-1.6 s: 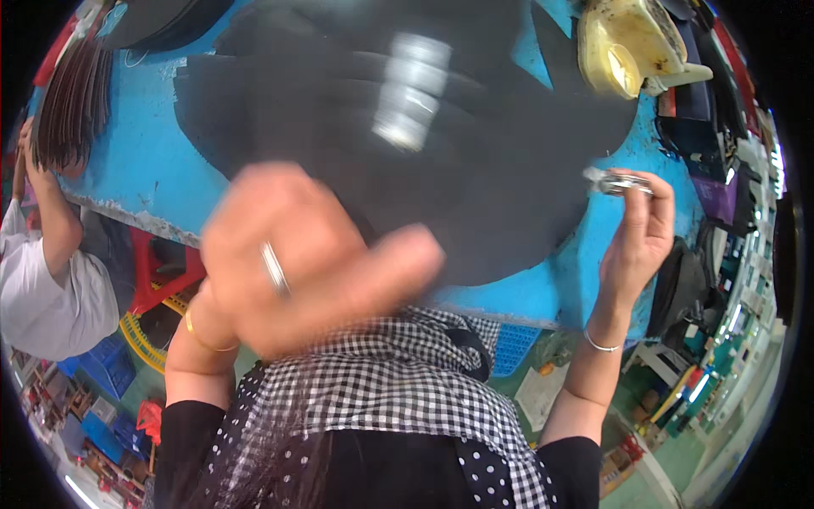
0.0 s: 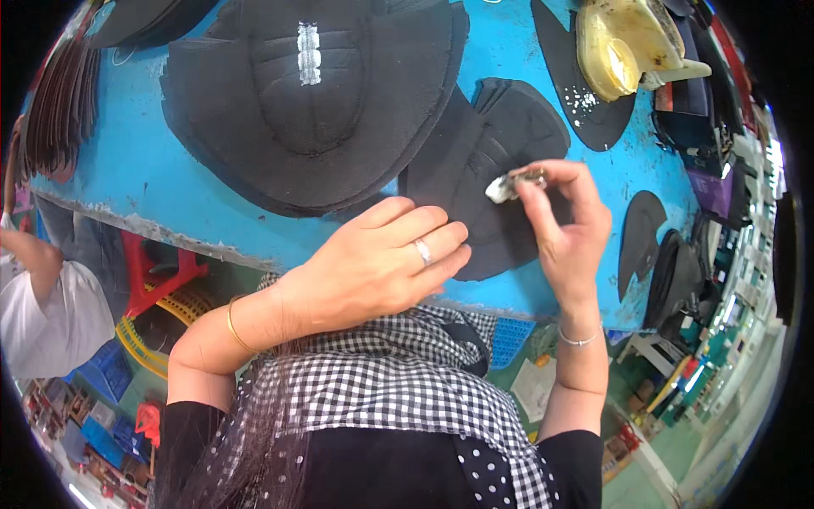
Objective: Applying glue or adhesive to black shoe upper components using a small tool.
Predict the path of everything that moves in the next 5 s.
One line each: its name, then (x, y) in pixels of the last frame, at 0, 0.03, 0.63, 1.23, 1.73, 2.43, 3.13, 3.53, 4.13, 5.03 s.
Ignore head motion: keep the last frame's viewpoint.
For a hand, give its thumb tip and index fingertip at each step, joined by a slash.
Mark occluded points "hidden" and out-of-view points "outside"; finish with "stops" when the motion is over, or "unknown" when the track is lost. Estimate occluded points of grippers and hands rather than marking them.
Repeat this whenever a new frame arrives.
metal clip glue applicator: (516, 183) (520, 179) (635, 112) (643, 88) (534, 154) (532, 151) (531, 148) (639, 97) (627, 120) (555, 186)
black shoe upper: (486, 185) (486, 185) (502, 192) (331, 75) (331, 75) (331, 75) hidden hidden hidden hidden
black shoe upper: hidden hidden hidden (494, 181) (494, 181) (549, 219) (332, 87) (332, 87) hidden hidden
black shoe upper: hidden hidden hidden hidden hidden hidden (497, 183) (495, 203) (410, 100) (308, 37)
black shoe upper: hidden hidden hidden hidden hidden hidden hidden hidden (520, 241) (402, 146)
left hand: (428, 288)/(462, 255) (430, 284)/(462, 253) (467, 293)/(506, 272) (414, 289)/(456, 252) (437, 279)/(466, 252) (462, 338)/(498, 343) (442, 279)/(465, 252) (440, 287)/(475, 261) (317, 256)/(365, 221) (354, 236)/(414, 210)
right hand: (529, 184)/(543, 173) (530, 174)/(543, 165) (651, 121)/(650, 113) (658, 94)/(656, 90) (539, 159)/(550, 150) (658, 179)/(655, 164) (530, 159)/(543, 147) (648, 101)/(647, 94) (643, 125)/(642, 116) (564, 182)/(562, 171)

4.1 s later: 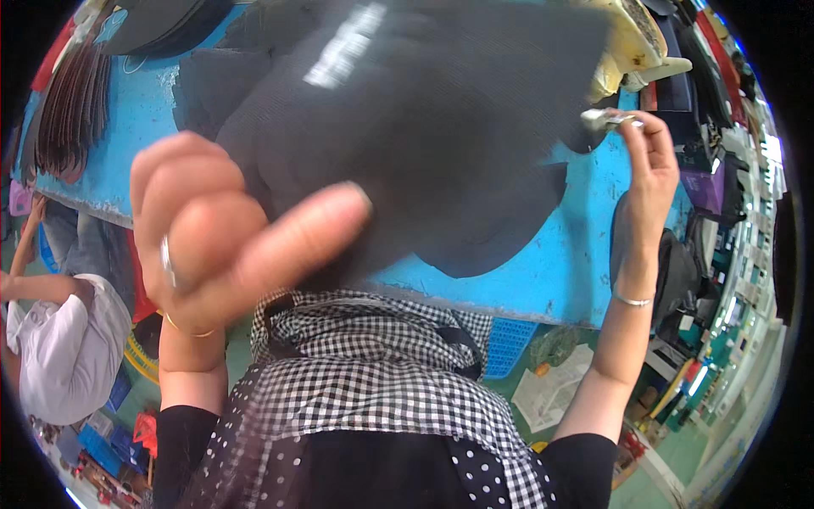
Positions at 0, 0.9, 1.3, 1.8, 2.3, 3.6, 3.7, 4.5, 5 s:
metal clip glue applicator: (608, 120) (538, 187) (535, 205) (506, 167) (592, 168) (605, 111) (625, 79) hidden hidden
stack of glued black shoe uppers: (223, 89) (223, 89) (223, 89) (223, 89) (223, 89) (223, 89) (223, 89) (237, 131) (288, 117)
black shoe upper: (394, 108) (304, 54) hidden hidden hidden hidden hidden hidden hidden
black shoe upper: (496, 229) (391, 153) (279, 72) (267, 95) (267, 95) hidden hidden hidden hidden
black shoe upper: hidden (474, 191) (474, 191) (474, 191) (478, 198) (299, 95) (299, 95) hidden hidden
black shoe upper: hidden hidden hidden hidden hidden (484, 180) (484, 180) (396, 111) (398, 153)
left hand: (312, 250)/(353, 211) (348, 237)/(402, 209) (282, 183)/(294, 119) (427, 292)/(453, 260) (455, 297)/(482, 276) (430, 269)/(466, 243) (452, 285)/(495, 263) (283, 214)/(200, 123) (251, 102)/(212, 84)
right hand: (623, 123)/(622, 114) (547, 181)/(545, 172) (558, 199)/(550, 188) (508, 170)/(518, 160) (609, 178)/(608, 164) (610, 117)/(613, 110) (633, 82)/(635, 78) (502, 114)/(489, 95) (450, 114)/(461, 84)

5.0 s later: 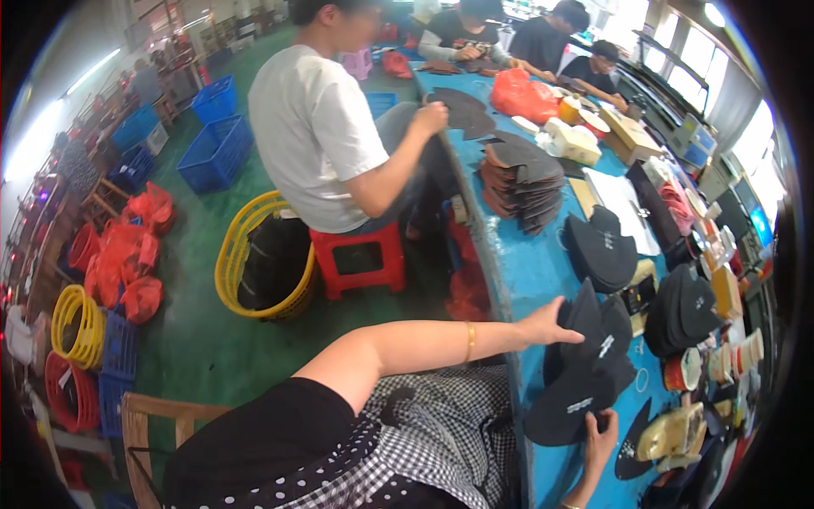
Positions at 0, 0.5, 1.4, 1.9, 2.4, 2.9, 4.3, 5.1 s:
stack of glued black shoe uppers: (585, 359) (589, 349) (601, 369) (587, 408) (591, 423) hidden hidden hidden
black shoe upper: (575, 407) (592, 373) (596, 385) (596, 406) (595, 427) hidden hidden hidden
left hand: (578, 337)/(559, 298) (582, 340)/(568, 295) (598, 364)/(589, 328) (559, 393)/(591, 331) (579, 407)/(590, 391) (508, 500)/(548, 504) (512, 484)/(539, 503) outside
right hand: (591, 416)/(605, 409) (626, 370)/(631, 372) (610, 416)/(600, 411) (575, 440)/(598, 422) (574, 460)/(596, 444) unknown

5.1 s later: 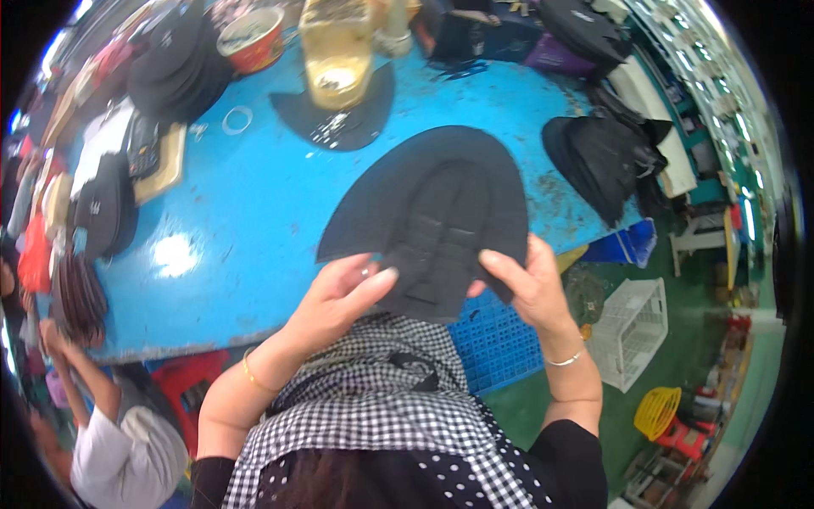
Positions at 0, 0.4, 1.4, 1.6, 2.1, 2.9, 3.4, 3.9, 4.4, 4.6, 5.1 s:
black shoe upper: (435, 219) (445, 229) (407, 270) (405, 269) (407, 270) (395, 255) (378, 252) (316, 273) (311, 273) (322, 262) (290, 189)
stack of black shoe uppers: (600, 159) (600, 159) (589, 162) (577, 160) (571, 157) (515, 154) (515, 154) (504, 125) (302, 283) (314, 270) (272, 197)
left hand: (384, 274)/(398, 256) (399, 285)/(415, 271) (380, 281)/(379, 262) (381, 280)/(380, 261) (380, 280)/(379, 261) (361, 258)/(364, 241) (292, 247)/(335, 243) (256, 261)/(292, 250) (226, 266)/(263, 246) (261, 283)/(280, 250) (257, 276)/(247, 229)
right hand: (485, 254)/(475, 234) (497, 264)/(489, 239) (617, 167)/(613, 181) (604, 170)/(603, 177) (597, 162)/(596, 168) (550, 159)/(545, 153) (537, 187)/(527, 182) (527, 176)/(536, 145) (353, 309)/(345, 307) (367, 286)/(357, 265) (312, 294)/(317, 241)

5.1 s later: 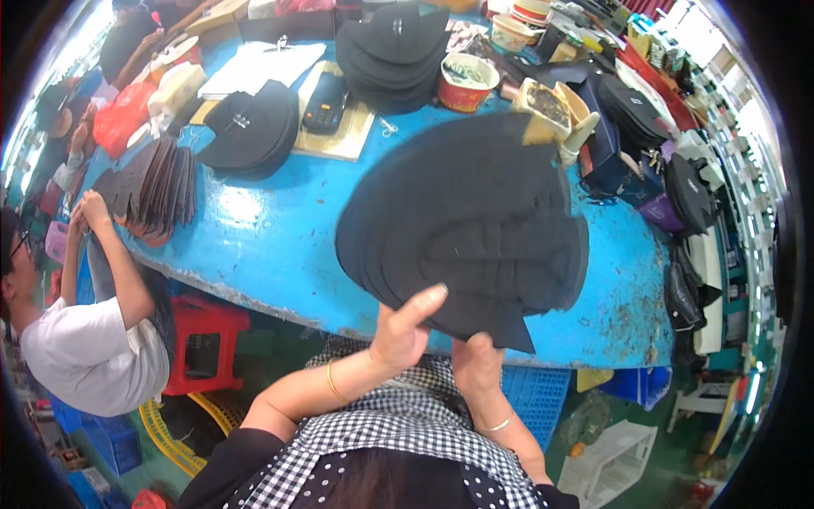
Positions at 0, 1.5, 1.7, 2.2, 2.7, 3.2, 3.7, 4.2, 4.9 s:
metal clip glue applicator: (527, 167) (527, 167) (527, 167) (527, 167) (533, 168) (534, 165) (532, 168) (537, 170) (494, 257)
black shoe upper: (471, 235) hidden hidden (456, 283) (476, 280) stops
stack of black shoe uppers: (464, 235) (441, 253) (435, 253) (456, 279) (471, 278) stops
left hand: (437, 293)/(434, 249) (390, 294)/(346, 190) (390, 284)/(355, 192) (418, 273)/(403, 227) (442, 259)/(416, 220) (446, 320)/(457, 273) (454, 353)/(471, 325) stops
right hand: (459, 327)/(469, 286) (465, 298)/(472, 270) (456, 305)/(469, 272) (496, 306)/(497, 285) (526, 174)/(535, 157) (545, 158)/(546, 151) (540, 171)/(537, 163) (546, 174)/(547, 163) (503, 259)/(506, 243)

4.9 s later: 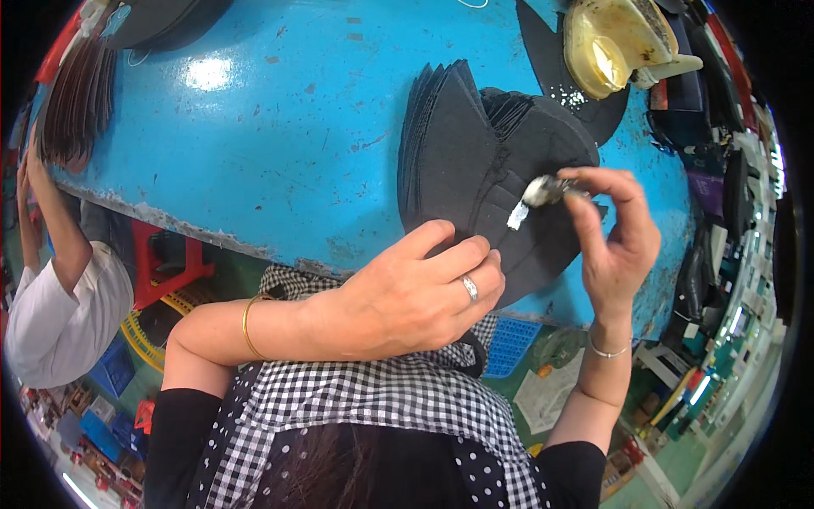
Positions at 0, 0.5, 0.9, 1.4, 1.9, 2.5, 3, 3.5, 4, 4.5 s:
metal clip glue applicator: (555, 190) (627, 212) (583, 208) (545, 193) (630, 65) (611, 165) (544, 188) (623, 198) (536, 176) (639, 99)
black shoe upper: (506, 197) (510, 200) (309, 106) (309, 106) (309, 106) hidden hidden hidden hidden hidden
black shoe upper: hidden hidden (503, 200) (503, 200) (506, 210) (312, 95) (312, 95) hidden hidden hidden
black shoe upper: hidden hidden hidden hidden hidden (507, 197) (507, 197) (338, 104) (302, 91) (302, 91)
left hand: (466, 309)/(488, 279) (462, 308)/(494, 282) (375, 249)/(402, 194) (455, 310)/(474, 281) (440, 311)/(496, 286) (444, 329)/(473, 296) (456, 311)/(481, 284) (340, 215)/(375, 180) (451, 307)/(475, 273) (455, 302)/(500, 285)
right hand: (565, 196)/(579, 177) (638, 228)/(656, 202) (589, 221)/(616, 201) (545, 211)/(567, 192) (633, 68)/(637, 60) (617, 172)/(626, 147) (541, 209)/(559, 190) (635, 210)/(647, 193) (545, 191)/(563, 174) (649, 111)/(653, 99)

